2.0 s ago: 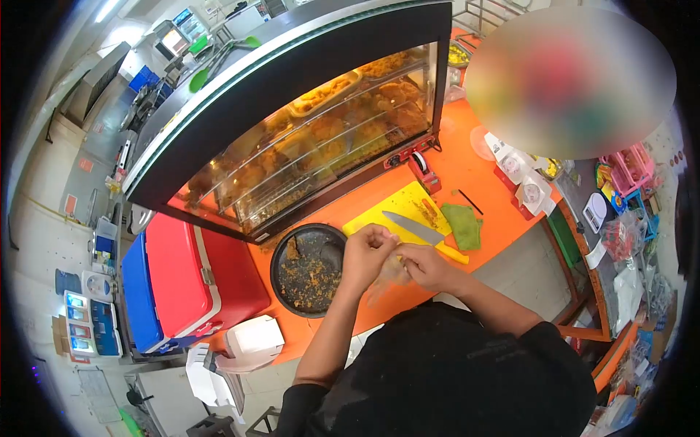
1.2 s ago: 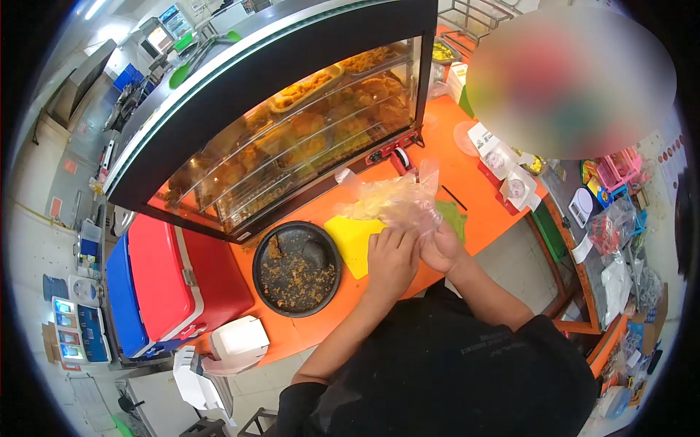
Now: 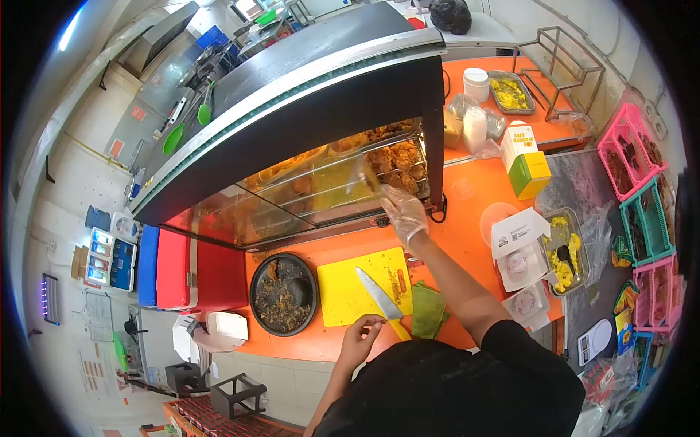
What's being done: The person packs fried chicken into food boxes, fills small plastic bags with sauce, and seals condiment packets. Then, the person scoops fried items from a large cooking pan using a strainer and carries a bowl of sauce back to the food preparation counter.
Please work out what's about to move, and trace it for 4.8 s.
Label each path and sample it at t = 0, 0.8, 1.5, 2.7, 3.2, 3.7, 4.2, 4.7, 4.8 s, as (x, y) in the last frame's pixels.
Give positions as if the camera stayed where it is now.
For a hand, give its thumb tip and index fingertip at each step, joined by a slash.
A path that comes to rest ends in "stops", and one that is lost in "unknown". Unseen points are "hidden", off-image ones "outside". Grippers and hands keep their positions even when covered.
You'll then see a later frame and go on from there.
fried chicken piece: hidden (466, 269) (543, 297) stops
fried chicken piece: hidden hidden hidden hidden (365, 167) (545, 253) (534, 258) stops
sliding glass warmer door: (323, 191) (297, 197) (297, 197) (297, 197) (297, 197) (290, 188) (317, 180) (343, 179) (341, 185)
left hand: (381, 322)/(383, 318) (368, 326)/(370, 325) (371, 326)/(374, 324) (344, 323)/(348, 323) (346, 317)/(350, 318) (358, 202)/(331, 190) (391, 203)/(371, 179) (434, 220)/(427, 186) (431, 228)/(425, 200)
right hand: (384, 198)/(385, 186) (468, 266)/(476, 251) (477, 248)/(483, 235) (363, 176)/(360, 154) (376, 173)/(375, 163) (556, 253)/(555, 248) (574, 265)/(575, 260) (596, 347)/(598, 341) (598, 325)/(600, 318)

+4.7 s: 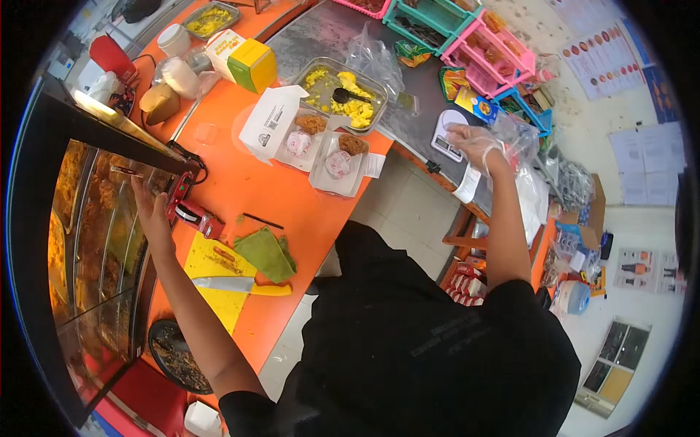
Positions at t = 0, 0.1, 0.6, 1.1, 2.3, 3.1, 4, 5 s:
left hand: (161, 192)/(136, 173) (169, 200)/(148, 184) (362, 226)/(368, 225) (385, 180)/(368, 162) (452, 96)/(441, 74) (456, 82)/(449, 58) (440, 98)/(435, 67) (447, 75)/(440, 60)
right hand: (450, 135)/(448, 129) (431, 116)/(429, 110) (375, 112)/(369, 109) (410, 128)/(404, 127) (438, 69)/(424, 84) (455, 74)/(453, 75) (478, 48)/(482, 44) (481, 50)/(479, 48)

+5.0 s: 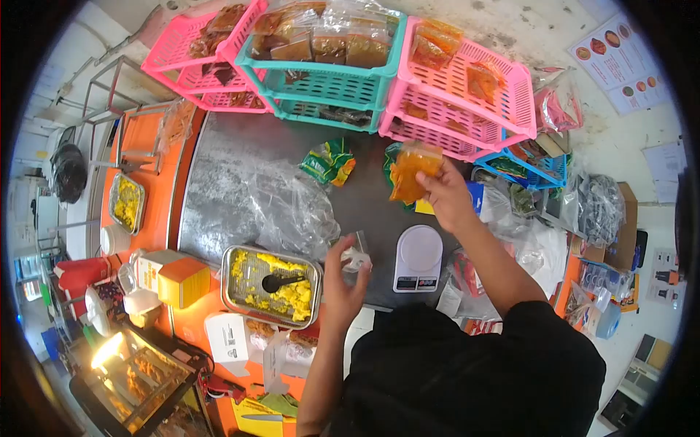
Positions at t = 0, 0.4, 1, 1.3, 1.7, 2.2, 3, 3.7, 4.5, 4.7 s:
small orange sauce packet: (416, 166) (368, 223) (361, 220) stops
small orange sauce packet: (413, 175) (372, 238) (361, 236) (357, 248) (365, 264) (378, 256) stops
small orange sauce packet: (409, 181) (365, 247) (355, 241) (352, 255) (360, 274) (365, 359) (381, 383) (388, 407) outside outside
left hand: (367, 264)/(349, 238) (362, 248)/(359, 243) (350, 243)/(344, 238) (354, 262)/(348, 256) (362, 275)/(354, 269) (368, 349)/(362, 346) (384, 386)/(384, 377) (387, 406)/(388, 400) outside outside
right hand: (421, 167)/(418, 152) (384, 246)/(388, 239) (379, 238)/(376, 225) (372, 256)/(367, 252) (375, 275)/(375, 270) (381, 259)/(381, 260) (384, 380)/(385, 373) (394, 412)/(390, 407) outside outside

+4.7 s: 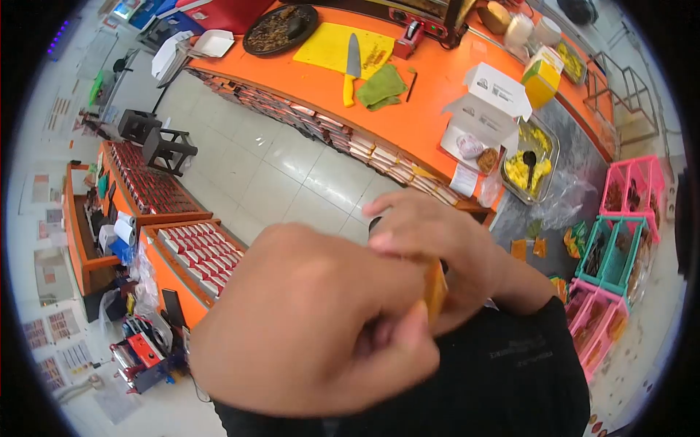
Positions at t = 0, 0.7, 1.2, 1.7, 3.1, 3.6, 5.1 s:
small orange sauce packet: (433, 290) (463, 412) (478, 269) (522, 252) (537, 257) stops
clear zip bag of condiment: hidden hidden hidden hidden hidden (581, 333) (422, 110)
clear zip bag of condiment: hidden hidden hidden hidden hidden (568, 333) (458, 154)
left hand: (407, 313)/(378, 330) (387, 416)/(325, 401) (363, 208)/(350, 237) (510, 215)/(503, 223) (539, 249)/(543, 250) (540, 241)/(544, 244) (416, 96)/(417, 100)
right hand: (388, 332)/(366, 229) (435, 389)/(436, 369) (477, 280)/(511, 227) (534, 249)/(544, 242) (579, 331)/(579, 339) (583, 342)/(583, 345) (481, 129)/(483, 126)

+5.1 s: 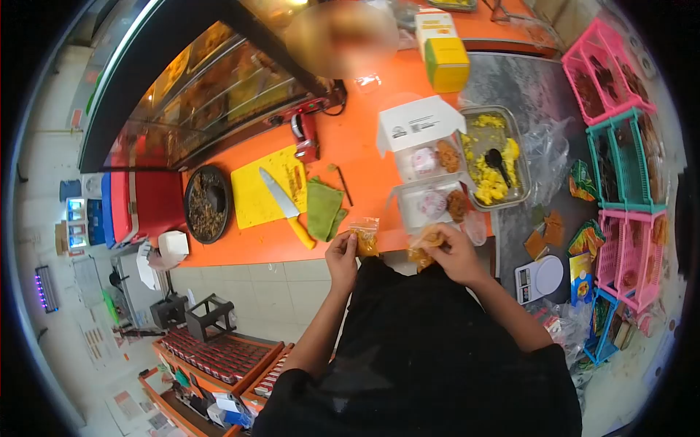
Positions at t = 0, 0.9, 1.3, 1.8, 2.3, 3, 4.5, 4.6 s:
clear zip bag of condiment: (366, 238) (292, 240) (297, 245) (301, 250) (301, 249) (180, 327) (165, 369) (195, 351)
clear zip bag of condiment: (424, 249) (364, 225) stops
left hand: (352, 232)/(357, 230) (290, 233)/(292, 229) (293, 245)/(300, 243) (303, 245)/(306, 247) (309, 249)/(307, 259) (213, 328)/(186, 295) (193, 382)/(162, 354) (222, 357)/(185, 324)
right hand: (427, 242)/(426, 233) (297, 241)/(303, 238) (297, 248)/(303, 247) (306, 256)/(313, 256) (303, 262)/(312, 259) (168, 328)/(181, 335) (189, 402)/(191, 370) (188, 374)/(184, 342)

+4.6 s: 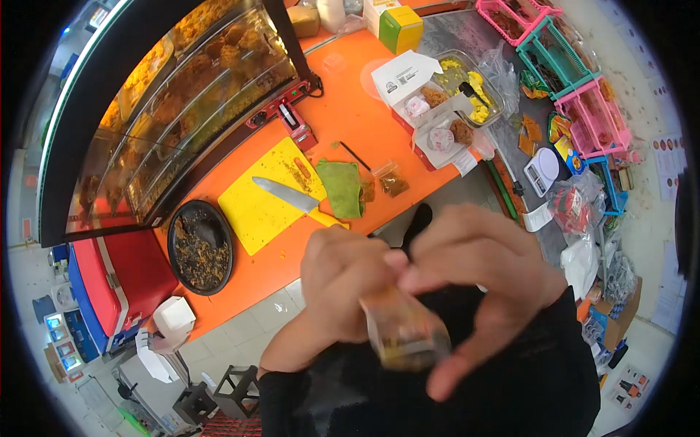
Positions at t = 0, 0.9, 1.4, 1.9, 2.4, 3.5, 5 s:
clear zip bag of condiment: (402, 328) (414, 220) (416, 221) (446, 210) hidden hidden hidden
left hand: (439, 308)/(387, 259) (403, 219)/(398, 217) (417, 215)/(416, 215) (425, 210)/(422, 200) (383, 168)/(381, 156) (414, 186)/(414, 187) (380, 200)/(368, 214)
right hand: (425, 380)/(419, 287) (437, 222)/(438, 216) (450, 221)/(448, 214) (450, 221)/(449, 219) (449, 253)/(457, 249) (420, 192)/(421, 186) (381, 197)/(388, 190)

